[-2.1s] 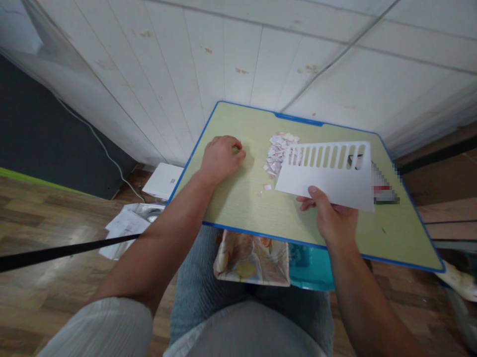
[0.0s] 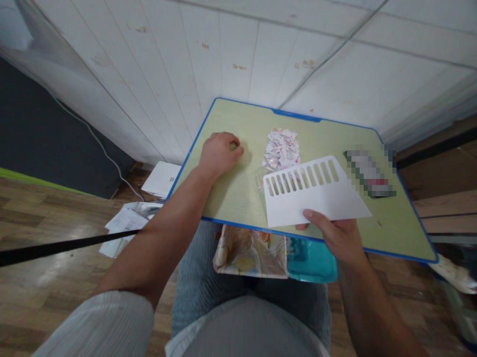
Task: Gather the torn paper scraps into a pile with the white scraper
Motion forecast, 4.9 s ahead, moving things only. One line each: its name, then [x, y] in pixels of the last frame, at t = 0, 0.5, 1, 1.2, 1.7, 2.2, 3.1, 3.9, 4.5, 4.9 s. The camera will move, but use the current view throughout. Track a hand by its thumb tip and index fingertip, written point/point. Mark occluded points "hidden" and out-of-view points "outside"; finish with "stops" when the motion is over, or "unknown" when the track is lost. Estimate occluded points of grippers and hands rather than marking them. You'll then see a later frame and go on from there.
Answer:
white slotted plastic scraper: [311, 192] [310, 193] [319, 172] [324, 173] [327, 170] [318, 172] [313, 191] [310, 195] [305, 172] [305, 173]
right hand: [300, 208]/[304, 221] [300, 209]/[303, 221] [299, 182]/[299, 195] [302, 181]/[299, 197] [303, 177]/[300, 192] [299, 184]/[301, 203] [301, 207]/[303, 221] [301, 209]/[306, 225] [289, 186]/[289, 198] [289, 189]/[289, 202]

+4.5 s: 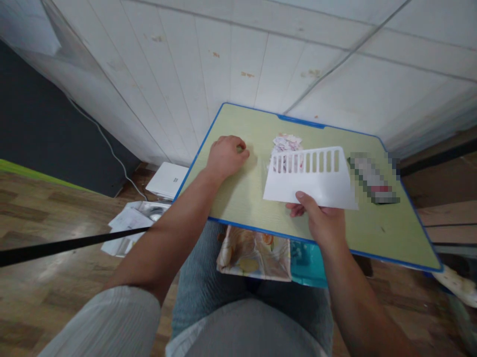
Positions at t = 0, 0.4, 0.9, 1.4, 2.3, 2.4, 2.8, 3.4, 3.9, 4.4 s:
white slotted plastic scraper: [309, 177] [309, 177] [315, 178] [320, 186] [308, 190] [306, 191] [305, 195] [325, 188] [345, 175] [330, 175]
right hand: [294, 189]/[293, 202] [294, 192]/[293, 205] [298, 191]/[299, 205] [305, 198]/[306, 214] [295, 205]/[297, 222] [294, 206]/[296, 223] [295, 210]/[297, 219] [314, 200]/[314, 209] [325, 183]/[318, 197] [314, 185]/[308, 200]

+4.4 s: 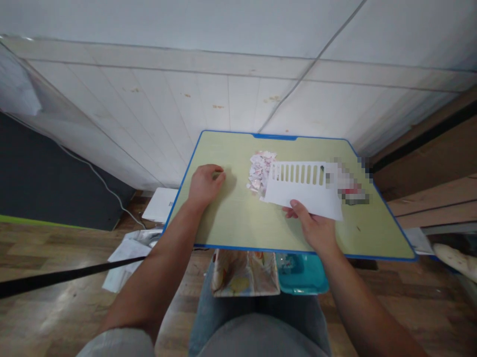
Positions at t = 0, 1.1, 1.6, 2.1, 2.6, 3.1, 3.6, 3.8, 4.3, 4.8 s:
white slotted plastic scraper: [303, 187] [297, 188] [303, 198] [328, 215] [332, 217] [330, 217] [330, 217] [329, 217] [333, 218] [312, 187]
small torn paper scrap: [262, 199] [261, 207] [265, 219] [291, 241] [295, 243] [294, 244] [295, 245] [296, 245] hidden hidden
left hand: [222, 174]/[225, 173] [218, 184]/[213, 176] [219, 185]/[213, 172] [219, 185]/[214, 174] [219, 194]/[215, 181] stops
right hand: [290, 200]/[289, 212] [286, 202]/[286, 206] [292, 210]/[295, 216] [321, 227]/[328, 233] [324, 229]/[329, 231] [325, 229]/[329, 225] [325, 228]/[328, 228] [325, 228]/[328, 226] [328, 228]/[332, 226] [301, 200]/[301, 203]

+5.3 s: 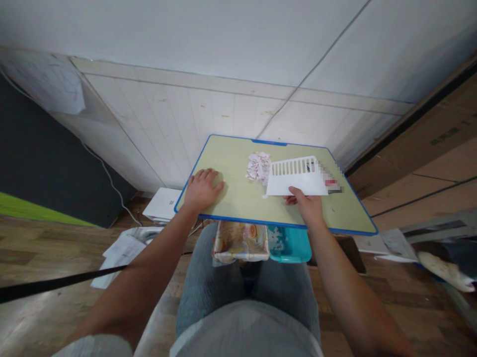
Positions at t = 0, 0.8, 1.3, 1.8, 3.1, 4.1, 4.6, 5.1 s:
white slotted plastic scraper: [296, 178] [300, 177] [291, 175] [292, 180] [290, 180] [286, 185] [287, 189] [283, 192]
left hand: [220, 182]/[218, 174] [220, 182]/[218, 175] [224, 186]/[226, 180] [228, 189]/[230, 183] stops
right hand: [287, 186]/[289, 191] [289, 185]/[291, 192] [282, 184]/[283, 195] [283, 189]/[284, 197] [280, 188]/[281, 201] [279, 197]/[282, 212] [280, 201]/[282, 214] [275, 201]/[281, 217]

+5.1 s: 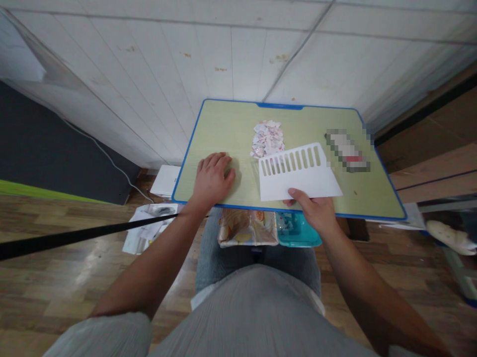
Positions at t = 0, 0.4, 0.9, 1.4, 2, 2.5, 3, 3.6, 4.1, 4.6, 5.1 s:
white slotted plastic scraper: [296, 175] [297, 174] [294, 174] [297, 176] [304, 158] [301, 168] [301, 172] [299, 175] [296, 179] [328, 167] [316, 167]
right hand: [286, 187]/[291, 203] [286, 188]/[290, 204] [285, 189]/[289, 205] [290, 187]/[294, 194] [289, 169]/[290, 179] [289, 181]/[292, 196] [291, 185]/[295, 197] [291, 189]/[296, 200] [288, 192]/[294, 203] [311, 176]/[316, 179] [305, 178]/[306, 188]

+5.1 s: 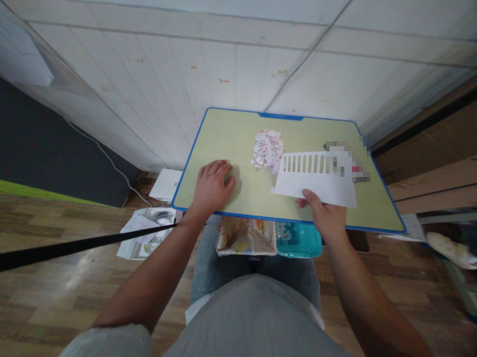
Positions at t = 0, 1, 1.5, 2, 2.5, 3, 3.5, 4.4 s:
white slotted plastic scraper: [316, 178] [321, 176] [320, 177] [328, 176] [333, 178] [329, 181] [334, 188] [334, 186]
small torn paper scrap: [273, 190] [275, 191] [275, 189] [282, 181] [281, 186] [283, 193] [292, 214] hidden
right hand: [305, 188]/[306, 198] [307, 187]/[309, 190] [305, 187]/[305, 199] [306, 186]/[304, 202] [316, 186]/[315, 193] [314, 190]/[319, 195] [323, 199]/[331, 202] [322, 196]/[327, 198]

